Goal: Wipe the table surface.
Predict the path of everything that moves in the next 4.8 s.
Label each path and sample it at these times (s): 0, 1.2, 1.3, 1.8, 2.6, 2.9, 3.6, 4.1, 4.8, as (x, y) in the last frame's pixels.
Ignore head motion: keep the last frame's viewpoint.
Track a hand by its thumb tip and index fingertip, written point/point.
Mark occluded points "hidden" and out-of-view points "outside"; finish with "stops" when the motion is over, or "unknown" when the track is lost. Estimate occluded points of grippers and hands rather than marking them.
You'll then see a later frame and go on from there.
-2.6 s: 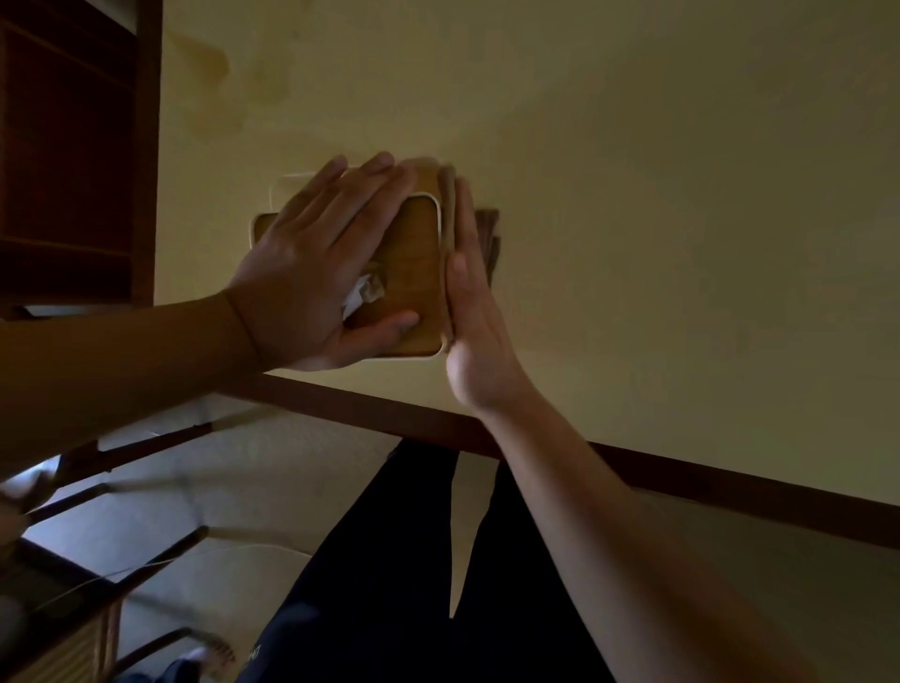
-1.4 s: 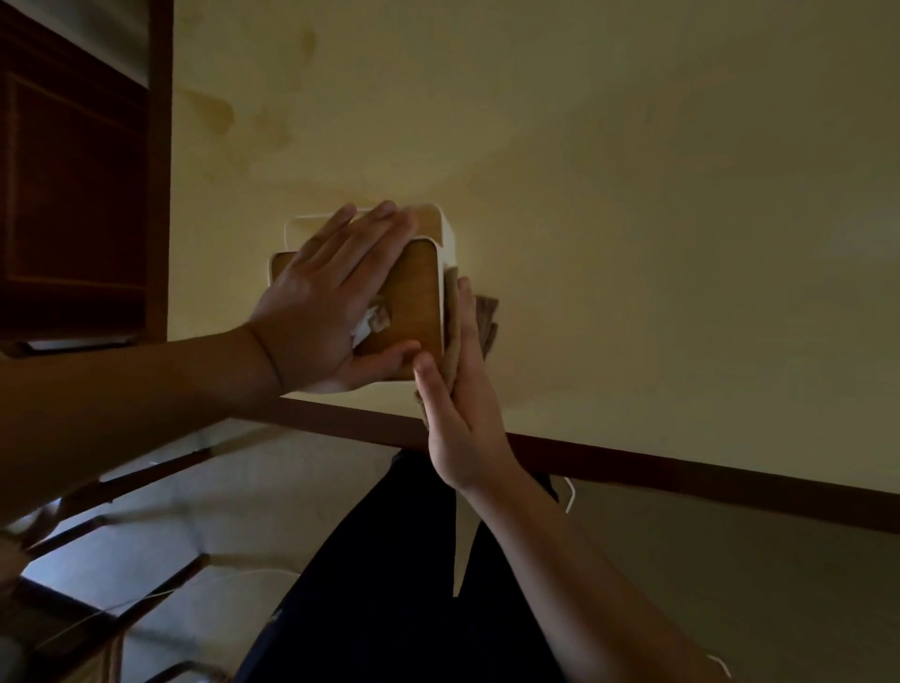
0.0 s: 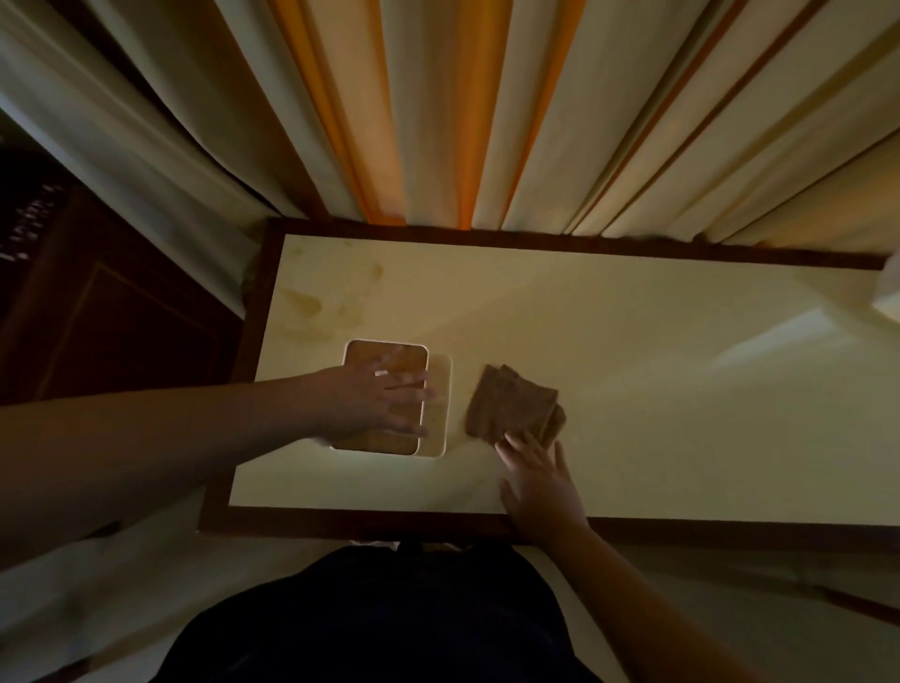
white tissue box with wooden lid: (394, 399) (424, 366) (419, 361) (376, 360) (403, 364) (413, 366) (414, 359) stops
brown folded rag: (513, 408) (498, 373) (498, 373) (498, 373) (527, 401) (546, 389) (506, 346) (494, 322) (492, 330)
left hand: (343, 439)/(431, 421) (437, 367)/(419, 309) (421, 361)/(401, 301) (345, 346)/(328, 297) (413, 353)/(403, 308) (420, 344)/(411, 299) stops
right hand: (502, 473)/(501, 431) (449, 392)/(471, 354) (432, 387)/(452, 350) (390, 376)/(396, 337) (498, 448)/(502, 419) (501, 408)/(493, 397) (431, 380)/(432, 341) (425, 344)/(425, 310) (421, 362)/(424, 327)

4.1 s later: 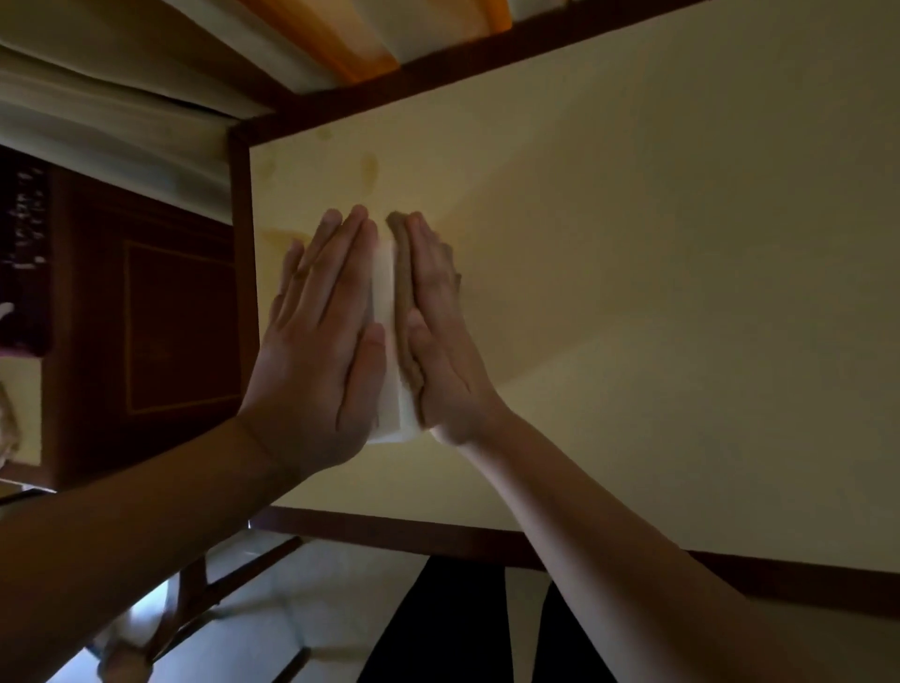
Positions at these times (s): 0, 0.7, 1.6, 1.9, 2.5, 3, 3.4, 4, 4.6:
brown folded rag: (408, 310) (398, 341) (408, 395) (397, 317) (425, 434) (408, 305) (431, 403) (359, 352) (392, 407)
left hand: (375, 313)/(361, 224) (375, 317)/(368, 233) (359, 315)/(357, 234) (362, 312)/(359, 233) (363, 316)/(358, 235) (362, 312)/(358, 234) (362, 313)/(357, 232) (334, 303)/(355, 234) (345, 317)/(348, 224)
right hand: (411, 303)/(413, 230) (406, 340)/(411, 266) (416, 391)/(425, 321) (404, 295)/(408, 230) (427, 425)/(432, 357) (414, 287)/(414, 234) (430, 391)/(437, 332) (342, 355)/(403, 269) (416, 389)/(420, 341)

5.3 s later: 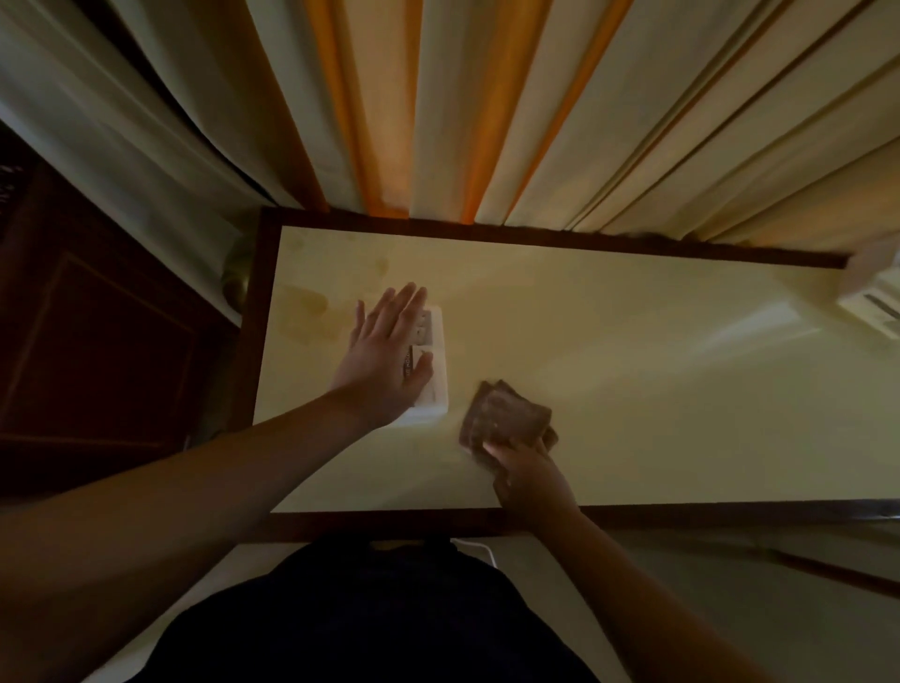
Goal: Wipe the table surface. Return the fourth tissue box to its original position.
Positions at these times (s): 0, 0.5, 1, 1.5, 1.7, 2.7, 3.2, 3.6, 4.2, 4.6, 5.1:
white tissue box with wooden lid: (415, 363) (397, 363) (432, 332) (482, 296) stops
brown folded rag: (505, 423) (511, 427) (511, 427) (511, 427) (511, 427) (389, 417) (300, 297) (290, 242) (318, 297) (380, 294) (367, 358)
left hand: (427, 351)/(417, 289) (356, 376)/(342, 352) (402, 345)/(396, 362) (466, 304)/(456, 306) (469, 310)/(447, 298) (291, 395)/(254, 356) (271, 366)/(252, 329) stops
right hand: (497, 472)/(484, 445) (378, 373)/(409, 306) (467, 334)/(485, 284) (533, 316)/(545, 285) (530, 319)/(548, 293) (380, 449)/(374, 407) (285, 319)/(292, 284) (275, 255)/(284, 223) (298, 318)/(305, 281) (362, 312)/(371, 278) (354, 387)/(351, 349)

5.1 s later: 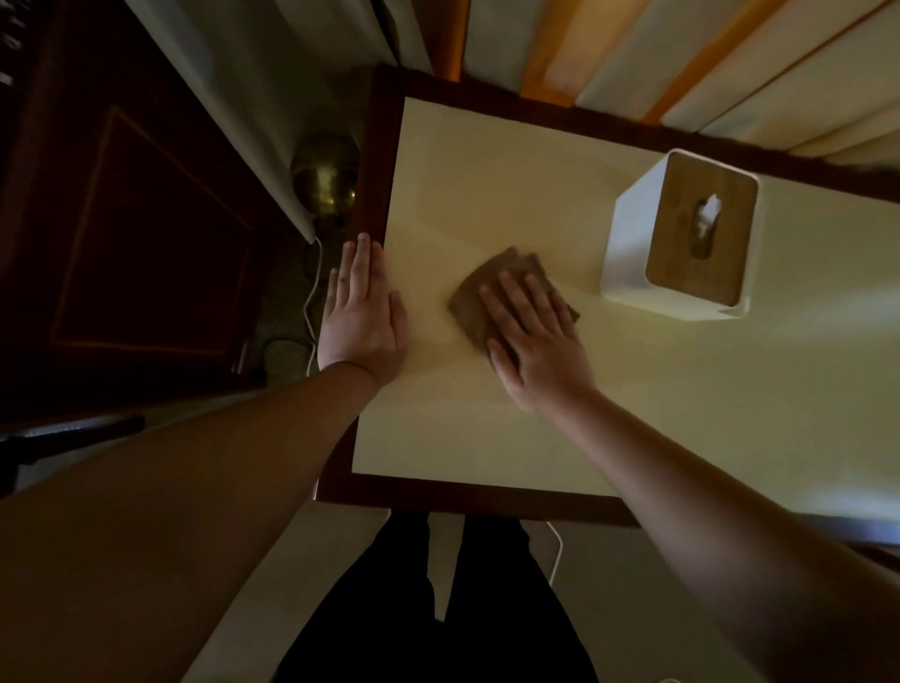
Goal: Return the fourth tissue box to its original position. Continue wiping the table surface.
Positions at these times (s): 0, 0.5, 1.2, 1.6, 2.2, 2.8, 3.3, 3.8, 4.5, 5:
white tissue box with wooden lid: (685, 237) (685, 237) (685, 237) (685, 237) (691, 242) (653, 291) (622, 315) (611, 321) (523, 240) (460, 137)
brown folded rag: (510, 303) (563, 409) (613, 457) stops
left hand: (394, 292)/(371, 246) (393, 292)/(370, 246) (405, 290)/(373, 248) (586, 314)/(543, 268) (734, 233)/(703, 227) (707, 273)/(650, 286) (642, 238)/(632, 243) (589, 302)/(528, 266) (509, 307)/(438, 189) (444, 202)/(372, 93)
right hand: (494, 339)/(491, 288) (526, 419)/(567, 381) (581, 469)/(620, 428) (717, 356)/(764, 311) (736, 240)/(754, 171) (694, 303)/(723, 258) (664, 326)/(702, 286) (654, 349)/(659, 264) (557, 276)/(591, 170) (491, 169)/(515, 61)

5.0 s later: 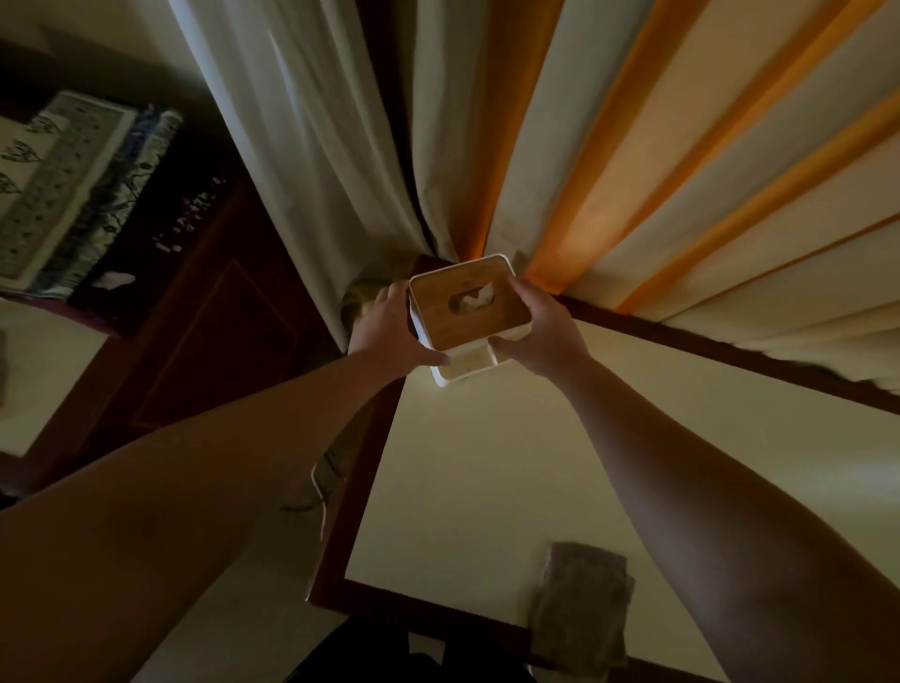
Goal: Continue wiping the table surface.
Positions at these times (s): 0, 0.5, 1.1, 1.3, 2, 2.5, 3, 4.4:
brown folded rag: (582, 608) (582, 608) (582, 608) (582, 608) (582, 608) (582, 608) (563, 567) (493, 437)
left hand: (452, 363)/(412, 285) (471, 302)/(475, 286) (468, 283)/(471, 276) (460, 269)/(458, 268) (466, 301)/(456, 273) (411, 498)/(414, 451) (410, 473)/(412, 429) (410, 464)/(412, 419)
right hand: (489, 343)/(512, 276) (484, 339)/(511, 277) (500, 301)/(511, 287) (472, 279)/(477, 275) (511, 298)/(521, 293) (580, 575)/(580, 536) (548, 576)/(566, 529) (472, 443)/(502, 408)

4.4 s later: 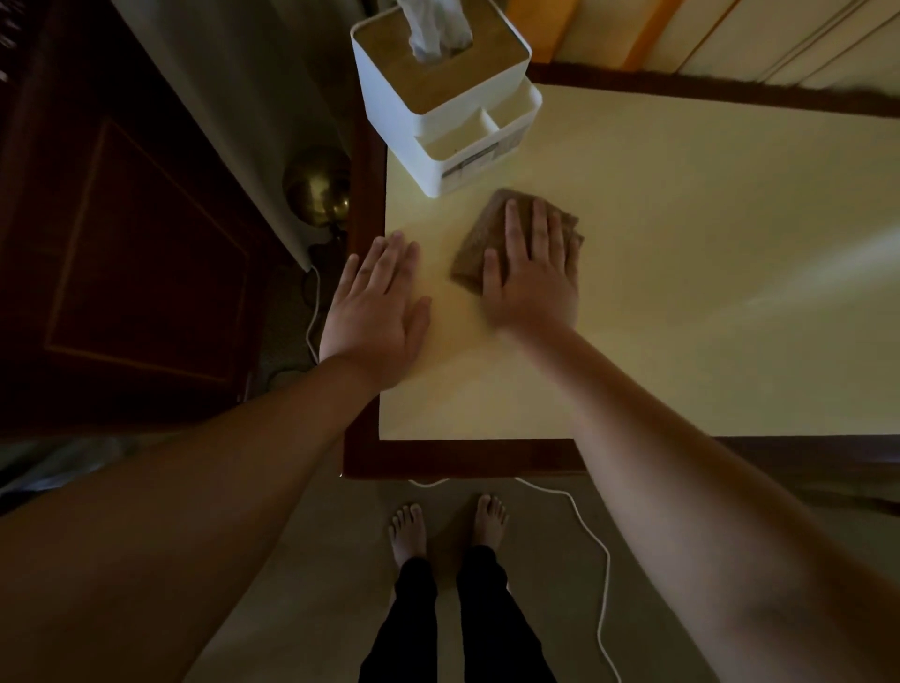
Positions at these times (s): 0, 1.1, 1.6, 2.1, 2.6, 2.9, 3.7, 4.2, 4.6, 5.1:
brown folded rag: (515, 245) (578, 220) (589, 110) (631, 234) (671, 401) (676, 326) (676, 124) (702, 273) (741, 393) (748, 339)
left hand: (423, 295)/(409, 242) (505, 284)/(474, 226) (506, 281)/(477, 221) (512, 279)/(478, 219) (581, 279)/(553, 224) (590, 268)/(558, 219) (596, 269)/(557, 217) (598, 270)/(559, 215) (593, 272)/(555, 219) (590, 267)/(557, 220)
right hand: (492, 253)/(517, 206) (547, 227)/(565, 182) (558, 115)/(572, 74) (596, 240)/(610, 191) (634, 412)/(638, 354) (637, 331)/(655, 279) (638, 130)/(652, 90) (664, 285)/(674, 233) (704, 404)/(706, 347) (707, 343)/(714, 290)

